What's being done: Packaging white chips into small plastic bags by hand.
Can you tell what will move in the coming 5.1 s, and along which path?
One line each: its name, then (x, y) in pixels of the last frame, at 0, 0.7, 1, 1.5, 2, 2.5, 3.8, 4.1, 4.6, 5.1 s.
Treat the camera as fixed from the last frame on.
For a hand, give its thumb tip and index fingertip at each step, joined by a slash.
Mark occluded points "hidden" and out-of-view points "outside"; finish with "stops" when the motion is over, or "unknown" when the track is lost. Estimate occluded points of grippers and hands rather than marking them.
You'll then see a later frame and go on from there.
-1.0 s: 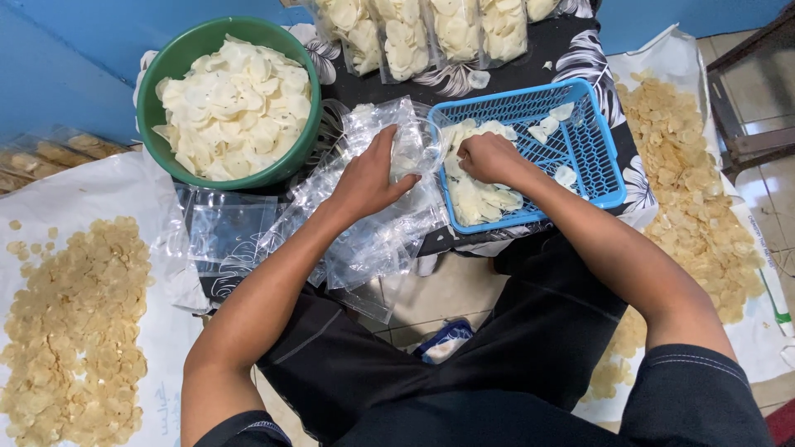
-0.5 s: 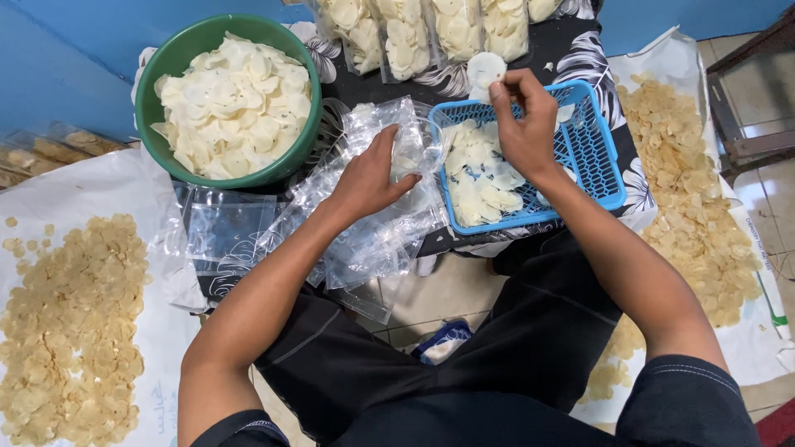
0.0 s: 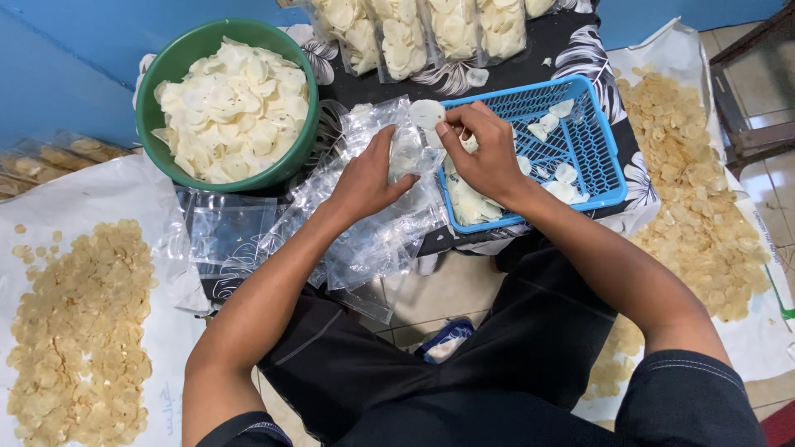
small bunch of white chips: hidden hidden hidden hidden hidden hidden (468, 153) (489, 92) (435, 119) hidden
right hand: (440, 124)/(443, 123) (452, 114)/(447, 118) (444, 120)/(454, 132) (568, 361)/(611, 380) outside/(597, 410) (471, 144)/(483, 135) (467, 166)/(467, 154) (474, 93)/(476, 84) (425, 118)/(423, 116) (459, 89)/(457, 87)

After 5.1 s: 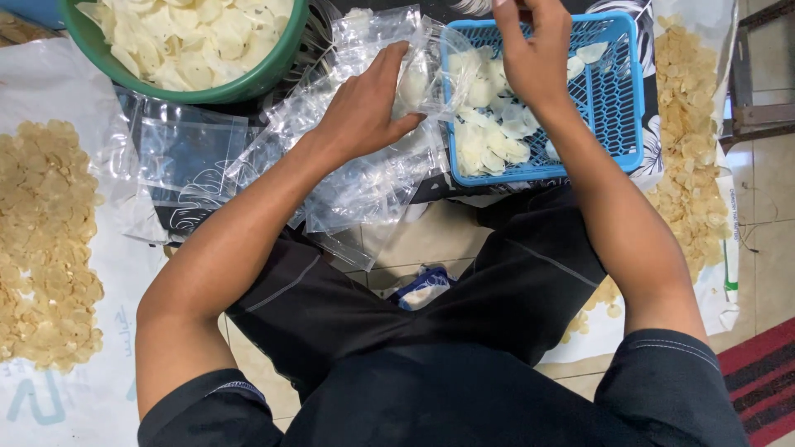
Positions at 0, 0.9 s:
right hand: (492, 1)/outside (469, 70)/(473, 70)

